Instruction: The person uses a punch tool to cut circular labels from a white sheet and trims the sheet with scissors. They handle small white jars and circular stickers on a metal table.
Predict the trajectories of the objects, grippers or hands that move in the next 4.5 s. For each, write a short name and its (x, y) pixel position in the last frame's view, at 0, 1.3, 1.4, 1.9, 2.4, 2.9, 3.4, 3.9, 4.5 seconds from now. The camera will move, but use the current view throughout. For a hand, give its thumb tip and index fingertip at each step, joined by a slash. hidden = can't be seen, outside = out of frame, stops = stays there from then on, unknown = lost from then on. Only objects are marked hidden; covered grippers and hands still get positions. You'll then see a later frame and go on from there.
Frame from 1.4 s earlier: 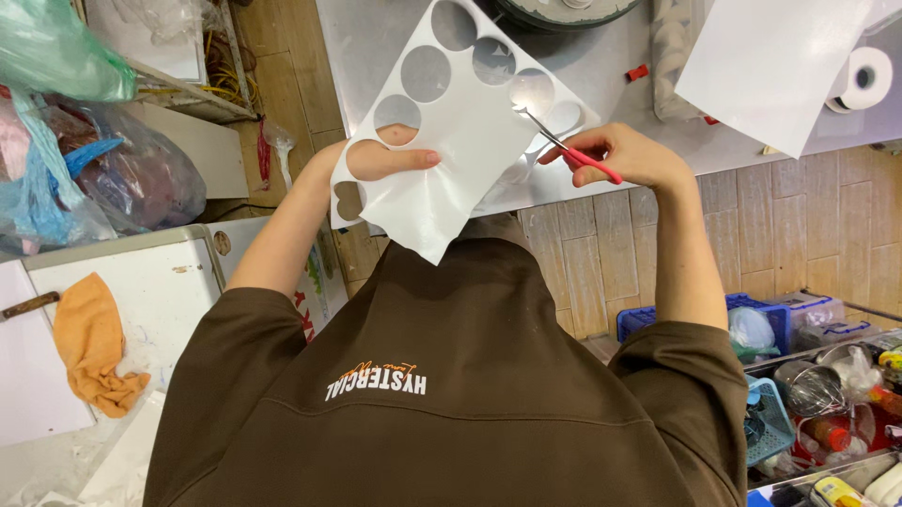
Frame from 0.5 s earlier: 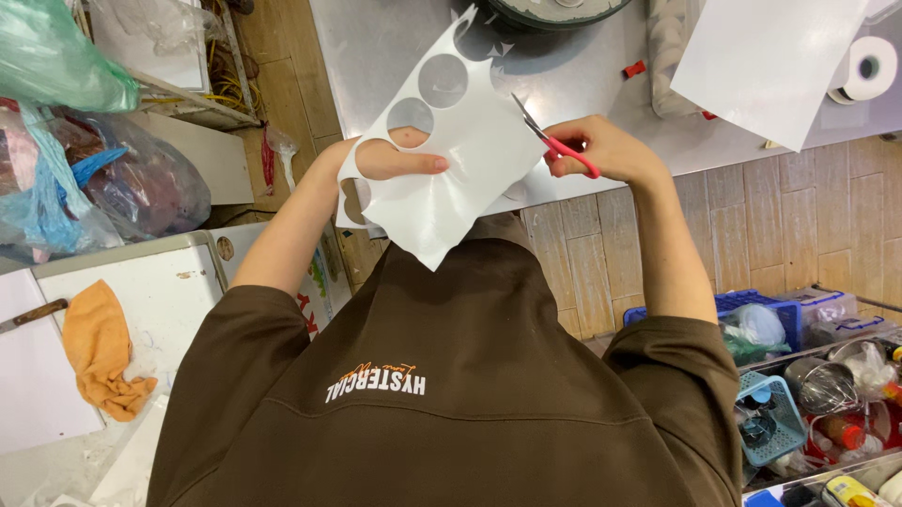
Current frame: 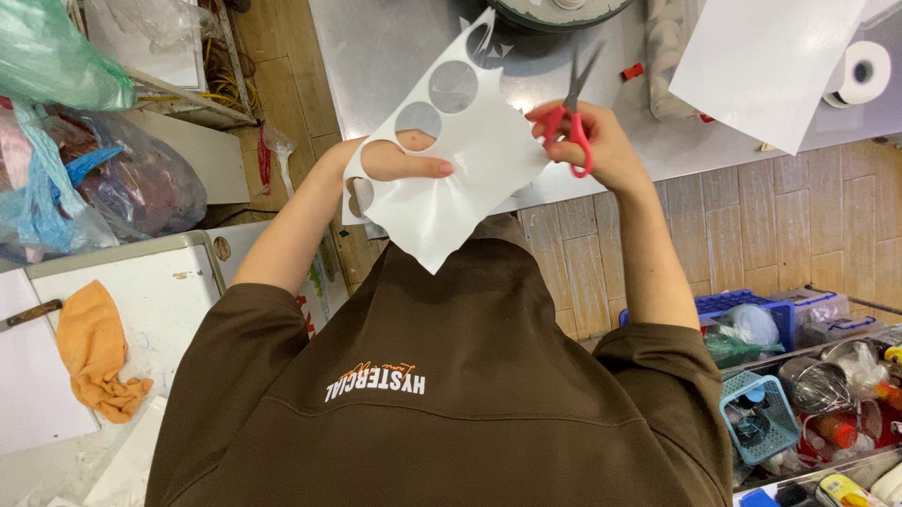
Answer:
white label sheet: (454, 161) (440, 93) (441, 95) (450, 113) (444, 121) (446, 122) (431, 105) (432, 86) (432, 87)
red-handled scissors: (571, 110) (544, 142) (538, 143) (536, 145) (529, 149) (533, 156) (536, 143) (540, 160) (541, 159)
left hand: (452, 172)/(464, 158) (447, 113)/(475, 136) (446, 113)/(479, 133) (457, 133)/(475, 145) (452, 141)/(468, 151) (456, 141)/(473, 151) (441, 126)/(458, 142) (430, 110)/(433, 130) (432, 108)/(436, 127)
right hand: (543, 153)/(538, 126) (522, 159)/(519, 143) (516, 162)/(513, 150) (509, 155)/(509, 139) (505, 158)/(503, 143) (509, 152)/(507, 137) (516, 160)/(510, 155) (533, 196)/(519, 171) (525, 191)/(527, 180)

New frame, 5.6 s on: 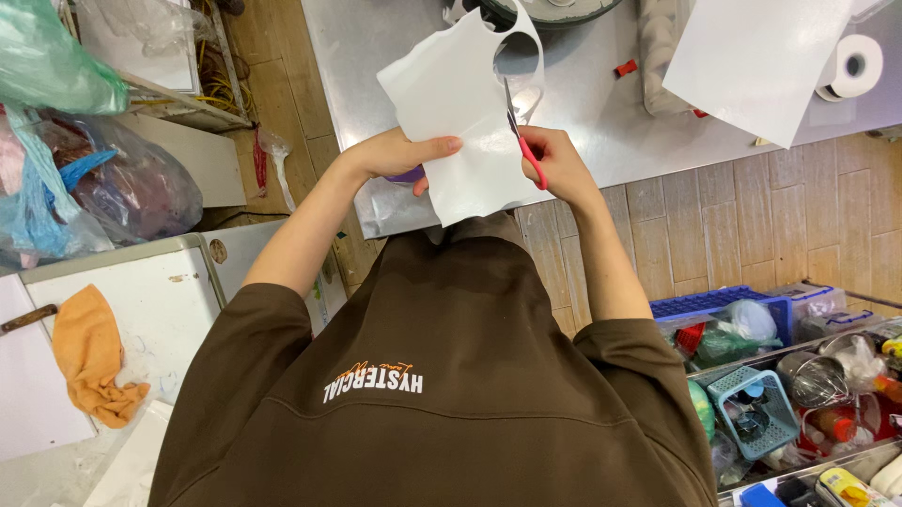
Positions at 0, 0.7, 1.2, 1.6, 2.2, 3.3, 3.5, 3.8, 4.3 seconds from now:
white label sheet: (459, 121) (468, 138) (386, 107) (321, 137) (424, 180) (541, 160) (544, 154) stops
red-handled scissors: (520, 141) (524, 123) (563, 141) (588, 122) stops
purple circle punch: (406, 173) (406, 173) (406, 173) (406, 173) hidden (378, 145) (372, 125) stops
left hand: (459, 144)/(455, 169) (471, 165)/(478, 173) (401, 132)/(411, 144) (338, 154)/(355, 153) (422, 192)/(426, 206) (372, 127)/(361, 114) (371, 119)/(353, 98) (404, 156)/(391, 142) (414, 171)/(407, 157)
right hand: (526, 161)/(523, 160) (523, 144)/(505, 129) (551, 166)/(576, 119) (511, 228)/(507, 219) (461, 164)/(451, 158) (551, 158)/(568, 136) (465, 170)/(466, 160) (427, 170)/(440, 155) (424, 167)/(435, 151)

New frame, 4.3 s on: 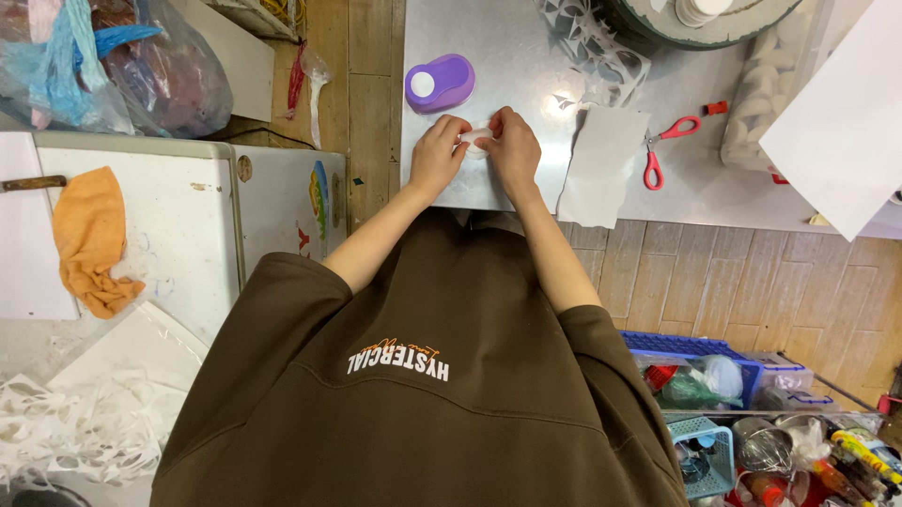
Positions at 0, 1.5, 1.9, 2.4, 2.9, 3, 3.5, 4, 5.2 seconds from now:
stack of white paper circles: (475, 138) (480, 139) (484, 135) (483, 136) (480, 133) (483, 131) (535, 120) (693, 60) outside
left hand: (467, 145)/(466, 129) (475, 151)/(472, 130) (474, 150)/(475, 131) (473, 150)/(474, 121) (472, 126)/(470, 112) (476, 126)/(476, 110) (528, 116)/(538, 98) (694, 36)/(701, 18) (560, 104)/(554, 84)
right hand: (477, 143)/(495, 130) (477, 144)/(493, 124) (476, 143)/(489, 124) (477, 142)/(490, 127) (480, 136)/(494, 123) (490, 131)/(498, 119) (556, 117)/(550, 101) (711, 49)/(711, 42) (598, 112)/(596, 100)

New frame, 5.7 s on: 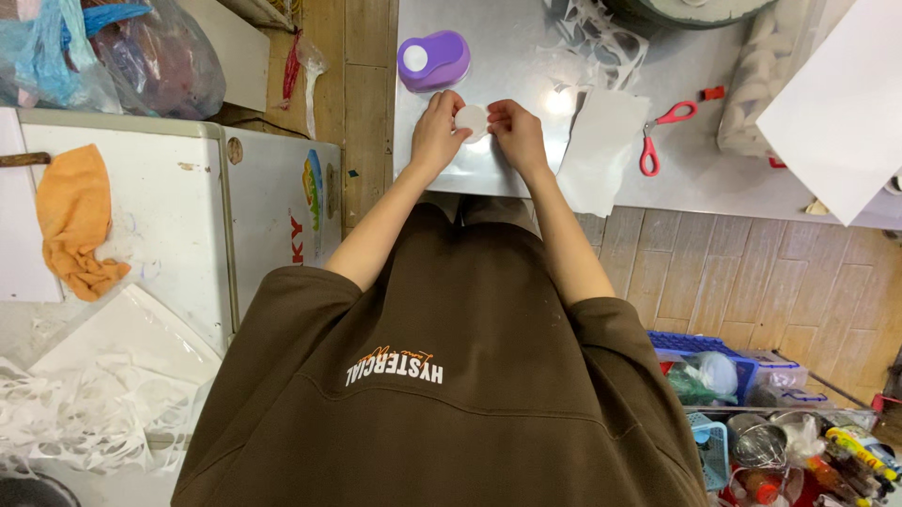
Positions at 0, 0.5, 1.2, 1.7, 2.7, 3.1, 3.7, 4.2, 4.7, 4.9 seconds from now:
red-handled scissors: (653, 128) (653, 128) (653, 128) (653, 128) (653, 128) (664, 170) (658, 198) (548, 119) (548, 120) (551, 112)
partial white paper circle: (471, 123) (475, 126) (500, 143) (535, 151) (610, 92) (598, 74) (561, 54) (560, 40) (562, 43) (564, 50)
white paper circle: hidden hidden (437, 142) (447, 147) (465, 157) stops
left hand: (467, 130)/(457, 109) (463, 133)/(466, 113) (441, 141)/(438, 130) (477, 144)/(480, 120) (590, 90)/(603, 68) (578, 73)/(593, 52) (542, 51)/(554, 27) (544, 43)/(555, 14) (545, 44)/(557, 18) (548, 47)/(561, 21)
right hand: (496, 125)/(492, 109) (491, 138)/(488, 128) (520, 156)/(525, 140) (550, 161)/(554, 153) (636, 133)/(645, 112) (674, 188)/(694, 140) (648, 209)/(660, 189) (544, 140)/(543, 108) (543, 137)/(543, 111) (548, 123)/(547, 97)

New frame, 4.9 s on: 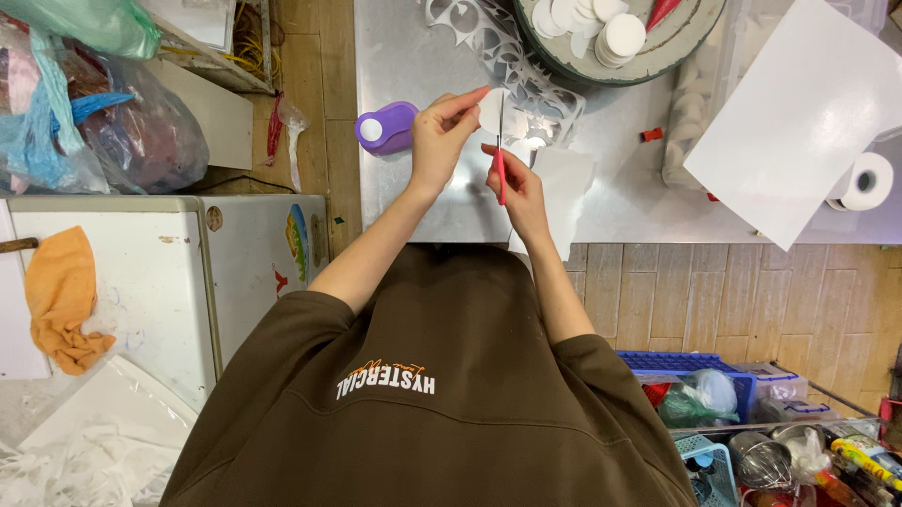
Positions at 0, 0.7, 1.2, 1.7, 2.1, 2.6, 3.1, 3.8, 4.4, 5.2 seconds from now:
red-handled scissors: (499, 158) (604, 182) (640, 179) stops
partial white paper circle: (490, 110) (576, 11) hidden hidden hidden hidden hidden hidden hidden hidden
stack of white paper circles: (441, 175) (441, 175) (441, 175) (436, 181) (456, 190) (482, 202) (479, 206) (470, 212) (487, 201) (474, 189)
white paper circle: (418, 206) (418, 206) (418, 206) (405, 205) (409, 205) (416, 213) (423, 219) (438, 190) (433, 180) (449, 186)
left hand: (476, 109)/(484, 86) (561, 7)/outside (493, 116)/(493, 111) (416, 216)/(405, 188) (413, 215)/(402, 187) (410, 212)/(412, 189) (422, 235)/(421, 205) (445, 191)/(452, 175) (436, 175)/(443, 150) (451, 182)/(458, 159)
right hand: (487, 172)/(485, 149) (605, 195)/(617, 173) (583, 190)/(588, 178) (435, 192)/(446, 160) (450, 195)/(460, 184) (482, 204)/(484, 197) (479, 209)/(482, 202) (468, 213)/(475, 205) (486, 202)/(491, 191) (486, 188)/(491, 185)

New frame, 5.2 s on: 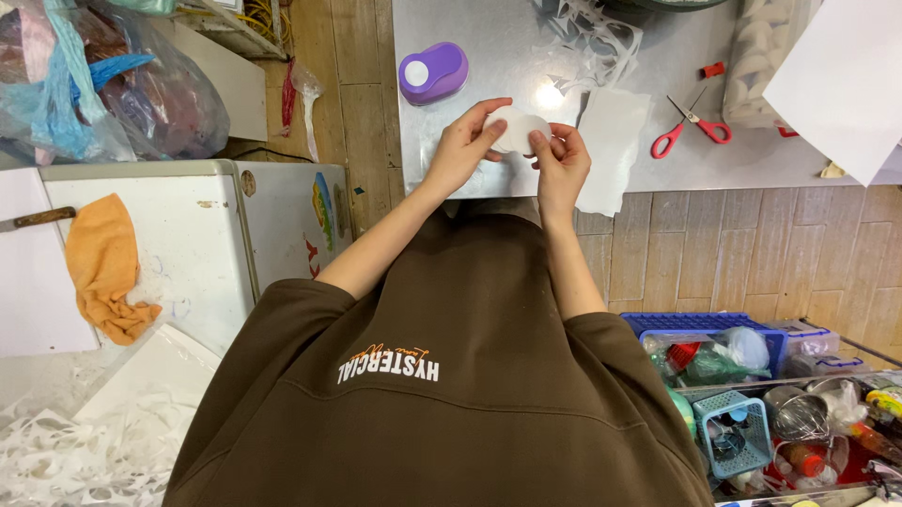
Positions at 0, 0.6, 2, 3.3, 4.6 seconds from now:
stack of white paper circles: (524, 134) (521, 135) outside hidden hidden
left hand: (501, 125)/(508, 100) (495, 136)/(507, 112) (769, 24)/outside outside (611, 132)/(599, 124)
right hand: (538, 132)/(542, 129) (526, 133)/(526, 129) (786, 1)/(717, 6) (688, 88)/(679, 82) (642, 147)/(667, 134)

